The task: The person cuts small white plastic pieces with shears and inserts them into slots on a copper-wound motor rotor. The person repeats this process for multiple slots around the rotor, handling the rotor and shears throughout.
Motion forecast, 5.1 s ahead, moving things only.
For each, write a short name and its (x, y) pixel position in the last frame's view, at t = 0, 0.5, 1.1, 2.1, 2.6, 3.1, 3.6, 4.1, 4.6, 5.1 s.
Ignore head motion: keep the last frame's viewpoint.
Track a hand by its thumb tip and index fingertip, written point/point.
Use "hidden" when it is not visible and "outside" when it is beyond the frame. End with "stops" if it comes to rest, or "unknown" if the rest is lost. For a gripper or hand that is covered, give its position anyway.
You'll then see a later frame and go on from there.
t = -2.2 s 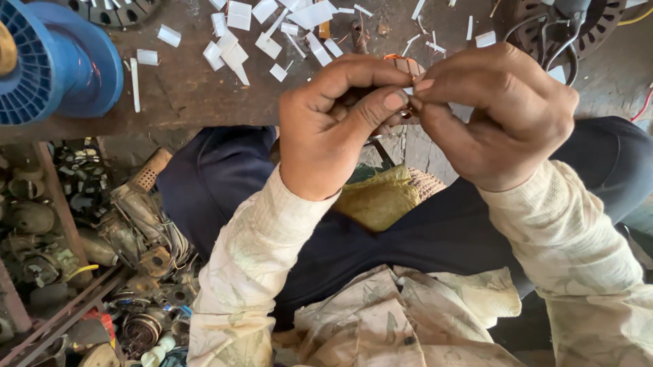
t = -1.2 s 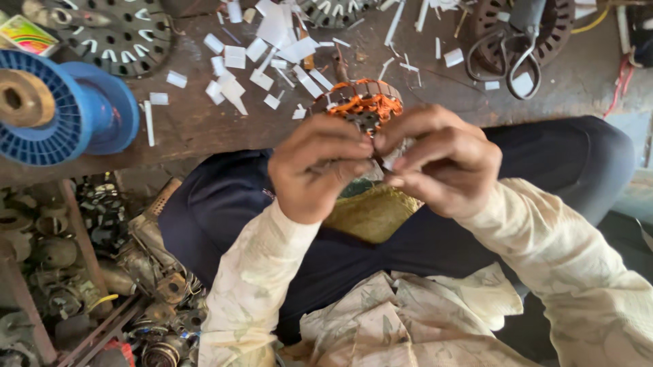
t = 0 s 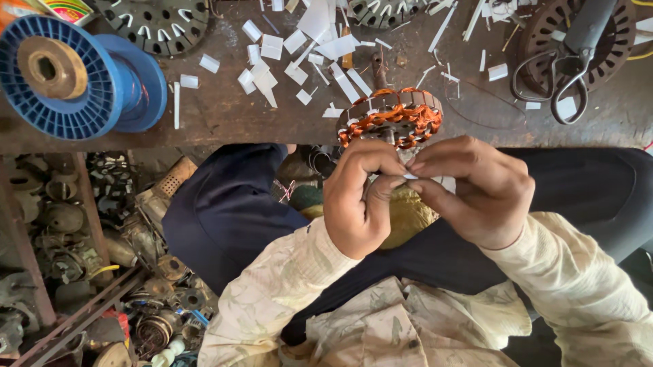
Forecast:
copper-wound motor rotor with shaft: (390, 120) (390, 120) (390, 119) (396, 129) (396, 128) (403, 128) (404, 131) (400, 136) (398, 144) (396, 154)
small white plastic piece: (410, 175) (408, 172) (448, 113) (417, 143) (415, 142) (424, 141) (425, 144) (425, 150) (426, 145) (423, 155)
left hand: (398, 168)/(392, 165) (397, 161)/(396, 160) (389, 135)/(371, 114) (381, 150)/(400, 137) (393, 154)/(403, 140) (416, 157)/(413, 142) (420, 157)/(415, 144) (412, 159)/(412, 147) (417, 170)/(413, 155) (413, 174)/(406, 165)
right hand: (414, 184)/(424, 168) (416, 174)/(420, 164) (453, 116)/(471, 107) (429, 153)/(424, 149) (424, 149)/(421, 143) (438, 149)/(429, 140) (431, 150)/(430, 142) (425, 155)/(436, 140) (424, 151)/(437, 140) (419, 166)/(434, 152)

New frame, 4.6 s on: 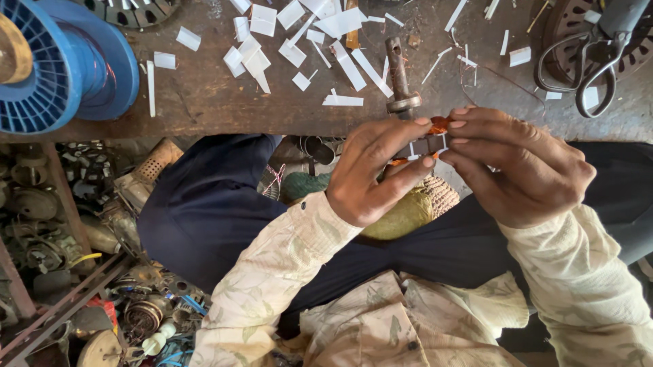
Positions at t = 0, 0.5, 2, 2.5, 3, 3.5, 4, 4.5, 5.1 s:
copper-wound motor rotor with shaft: (416, 145) (412, 156) (397, 127) (403, 102) (431, 108) (413, 137) (370, 126) (384, 138) (409, 126)
left hand: (430, 169)/(430, 155) (424, 173)/(421, 167) (383, 141)/(377, 97) (371, 117)/(344, 62) (421, 157)/(354, 64) (363, 139)/(388, 91) (283, 133)/(378, 72) (305, 137)/(384, 91) (425, 181)/(350, 83)
right hand: (441, 149)/(457, 137) (433, 164)/(452, 151) (422, 171)/(497, 75) (418, 133)/(449, 68) (450, 133)/(506, 52) (423, 197)/(531, 68) (503, 140)/(612, 19) (434, 157)/(434, 122) (438, 150)/(443, 114)

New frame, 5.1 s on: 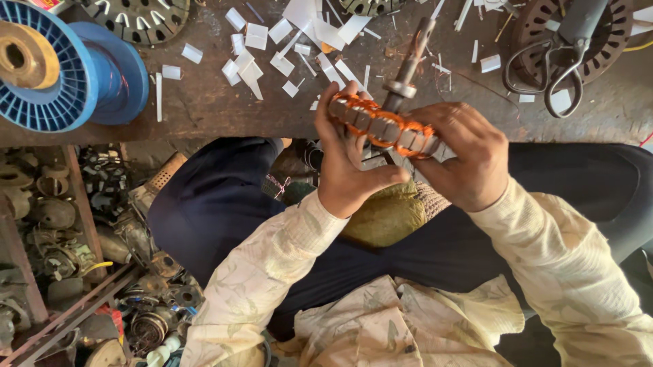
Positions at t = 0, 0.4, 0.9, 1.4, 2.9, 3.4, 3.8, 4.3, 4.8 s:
copper-wound motor rotor with shaft: (386, 127) (417, 118) (411, 110) (404, 94) (389, 103) (395, 108) stops
left hand: (400, 177)/(334, 90) (407, 179)/(358, 104) (397, 135)/(400, 104) (398, 128)/(390, 112) (379, 146)/(371, 136) (383, 158)/(372, 150) (385, 156)/(370, 146) (392, 156)/(375, 152) (400, 158)/(373, 139)
right hand: (415, 150)/(415, 115) (462, 114)/(445, 91) (444, 100)/(402, 85) (406, 146)/(427, 113) (389, 156)/(415, 127) (395, 163)/(417, 136) (394, 163)/(420, 134) (394, 164)/(416, 138) (395, 166)/(422, 131)

